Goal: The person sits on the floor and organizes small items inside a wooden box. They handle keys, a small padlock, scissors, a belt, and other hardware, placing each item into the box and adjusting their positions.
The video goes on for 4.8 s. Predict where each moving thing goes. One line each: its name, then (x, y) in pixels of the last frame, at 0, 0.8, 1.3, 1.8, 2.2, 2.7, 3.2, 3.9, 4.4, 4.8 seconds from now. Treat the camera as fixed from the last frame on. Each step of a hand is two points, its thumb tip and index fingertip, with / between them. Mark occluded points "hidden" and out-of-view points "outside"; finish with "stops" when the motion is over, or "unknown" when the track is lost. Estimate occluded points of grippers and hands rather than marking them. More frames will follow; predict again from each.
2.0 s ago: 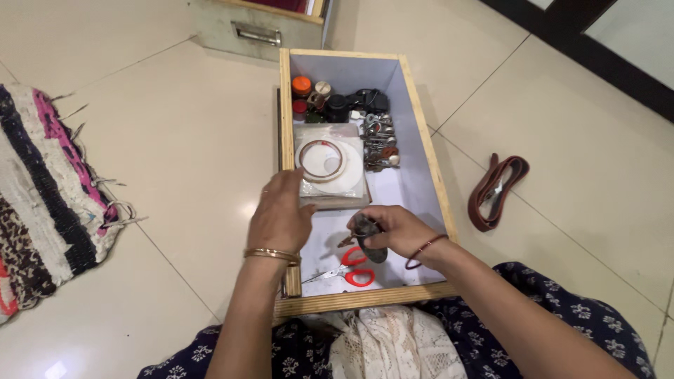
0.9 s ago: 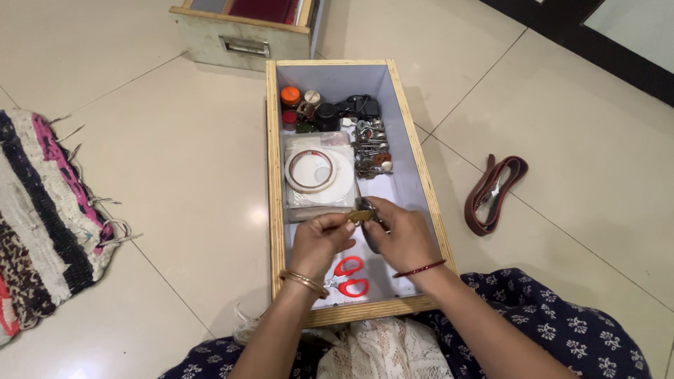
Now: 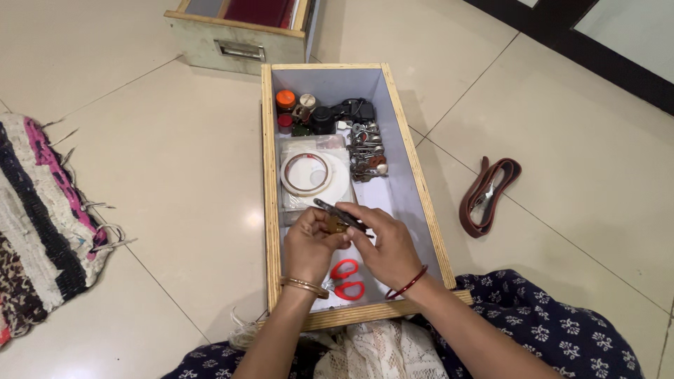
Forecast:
black oval keychain with brass keys: (339, 216) (343, 219) (359, 203) (345, 220) (345, 221) (339, 224) (332, 226) (386, 185) (393, 146) (385, 118)
left hand: (348, 233)/(337, 225) (301, 201)/(330, 206) (327, 225)/(325, 219) (324, 214)/(321, 202) (335, 220)/(326, 207) (330, 219)/(331, 205) (323, 214)/(313, 197) (298, 213)/(270, 176) (294, 210)/(276, 170) (288, 207)/(272, 167)
right hand: (350, 232)/(339, 202) (356, 236)/(349, 212) (378, 220)/(370, 195) (363, 231)/(350, 210) (361, 230)/(361, 203) (355, 235)/(356, 228) (351, 236)/(351, 218) (398, 194)/(393, 187) (405, 155)/(401, 149) (399, 124)/(395, 120)

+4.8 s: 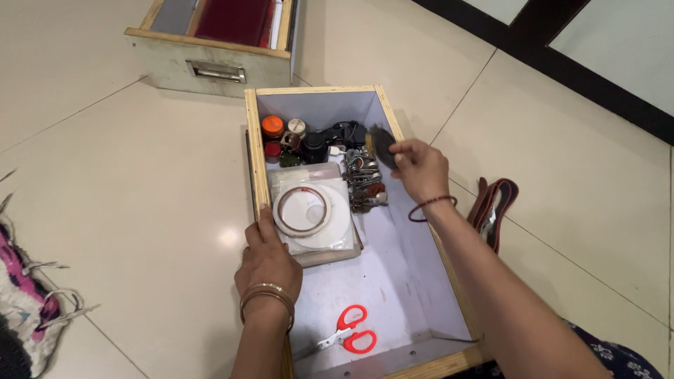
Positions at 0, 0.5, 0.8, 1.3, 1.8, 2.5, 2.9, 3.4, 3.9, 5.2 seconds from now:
black oval keychain with brass keys: (382, 146) (338, 121) (338, 124) (334, 126) (328, 128) stops
orange-handled scissors: (347, 333) (347, 333) (347, 333) (347, 333) (347, 333) (347, 333) (341, 332) (366, 270) (352, 262) (363, 233)
left hand: (281, 254)/(261, 209) (279, 252)/(263, 210) (279, 253)/(262, 207) (279, 252)/(262, 208) (281, 241)/(261, 207) (300, 294)/(274, 247) (298, 291)/(271, 243) (324, 247)/(289, 225) (346, 249)/(358, 246) (284, 235)/(255, 211)
right hand: (398, 154)/(394, 150) (363, 118)/(356, 110) (356, 118)/(349, 112) (354, 112)/(355, 103) (383, 138)/(381, 134) (362, 327)/(341, 290) (355, 328)/(349, 315) (394, 246)/(388, 251) (364, 265)/(360, 262) (381, 257)/(385, 252)

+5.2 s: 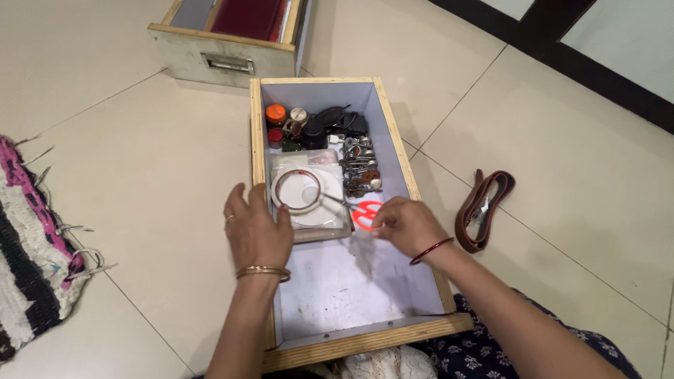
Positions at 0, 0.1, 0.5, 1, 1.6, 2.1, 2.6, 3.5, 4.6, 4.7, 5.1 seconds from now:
orange-handled scissors: (355, 210) (365, 200) (351, 172) (324, 159) (320, 153) (322, 157) (322, 162) (309, 159) (311, 156) (311, 157) (316, 159)
left hand: (283, 210)/(257, 187) (276, 215)/(239, 191) (275, 223)/(252, 207) (273, 221)/(256, 217) stops
right hand: (373, 234)/(376, 229) (380, 225)/(383, 221) (371, 192)/(372, 186) (344, 178)/(343, 170) (343, 174)/(342, 165) (343, 176)/(341, 167) (344, 175)/(343, 167) (334, 176)/(324, 167) (331, 178)/(328, 174) (332, 177)/(329, 174) (338, 173)/(338, 173)

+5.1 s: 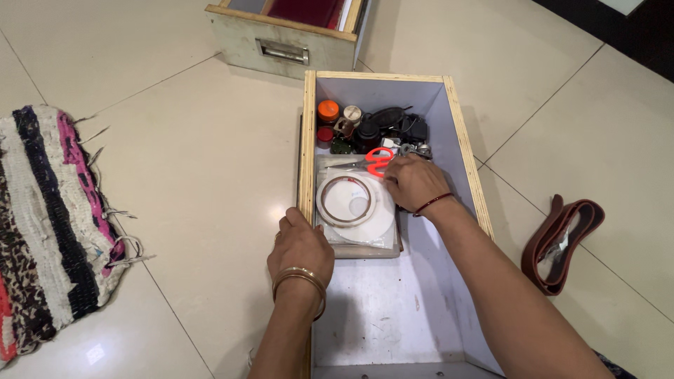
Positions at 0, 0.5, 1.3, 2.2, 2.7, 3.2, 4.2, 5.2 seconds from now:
orange-handled scissors: (368, 163) (373, 158) (375, 160) (410, 222) (449, 258) (391, 230) (361, 157) (349, 184)
left hand: (318, 228)/(301, 227) (318, 228)/(302, 228) (319, 230)/(290, 201) (398, 250)/(388, 205) (434, 277)/(433, 232) (399, 244)/(411, 243) (314, 230)/(296, 195) (324, 204)/(333, 174)
right hand: (390, 181)/(389, 180) (387, 184)/(380, 176) (395, 172)/(388, 154) (428, 239)/(426, 226) (476, 262)/(460, 242) (414, 271)/(415, 251) (394, 165)/(387, 159) (382, 155)/(371, 157)

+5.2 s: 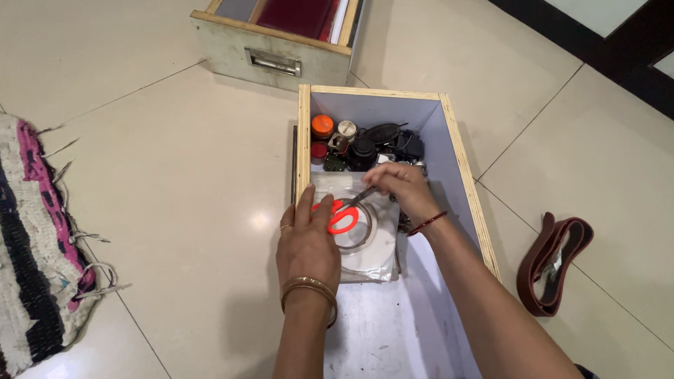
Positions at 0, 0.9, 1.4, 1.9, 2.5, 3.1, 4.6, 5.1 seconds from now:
orange-handled scissors: (345, 210) (340, 229) stops
dark green padlock: (335, 162) (335, 162) (335, 162) (335, 162) (332, 163) (329, 163) (331, 210) (302, 202)
left hand: (319, 234)/(328, 200) (328, 224)/(326, 206) (329, 225)/(326, 207) (327, 225)/(325, 205) (324, 226)/(319, 203) (327, 224)/(320, 201) (342, 227)/(318, 198) (319, 210)/(291, 195)
right hand: (378, 177)/(367, 179) (368, 167)/(353, 140) (365, 166)/(363, 138) (350, 157)/(344, 144) (338, 161)/(335, 148) (334, 167)/(332, 152) (357, 175)/(351, 171) (339, 165)/(336, 148)

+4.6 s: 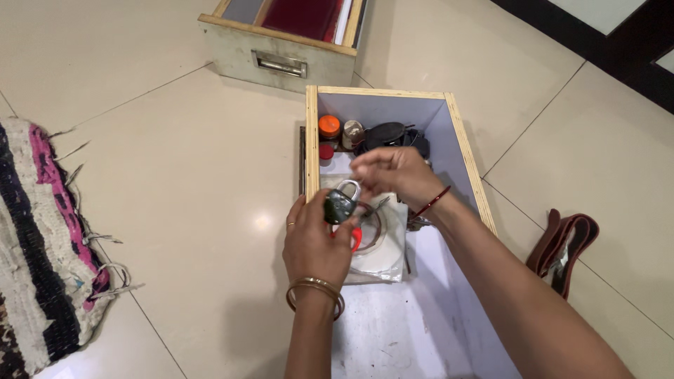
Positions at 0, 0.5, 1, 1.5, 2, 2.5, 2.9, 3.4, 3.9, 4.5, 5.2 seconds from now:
dark green padlock: (340, 204) (312, 197) (314, 197) (311, 198) (321, 195) (346, 174) (336, 156) (332, 155) stops
small brass padlock: (353, 137) (341, 146) (336, 145) (330, 145) (330, 145) (330, 145) hidden hidden hidden hidden hidden
small red-capped bottle: (325, 152) (325, 152) (332, 151) (339, 150) (341, 148) (343, 145) hidden hidden hidden hidden hidden
left hand: (351, 221)/(328, 193) (329, 204)/(301, 189) (332, 204)/(301, 189) (328, 205)/(299, 191) (334, 205)/(305, 179) (325, 214)/(292, 180) (323, 219)/(306, 189) (324, 218)/(307, 183) stops
right hand: (365, 171)/(359, 167) (346, 162)/(343, 145) (331, 154)/(333, 151) (340, 156)/(346, 149) (328, 146)/(319, 154) (354, 159)/(350, 153) (345, 144)/(343, 140) (334, 147)/(332, 142) (330, 146)/(328, 140) (333, 160)/(331, 145) (345, 163)/(336, 151)

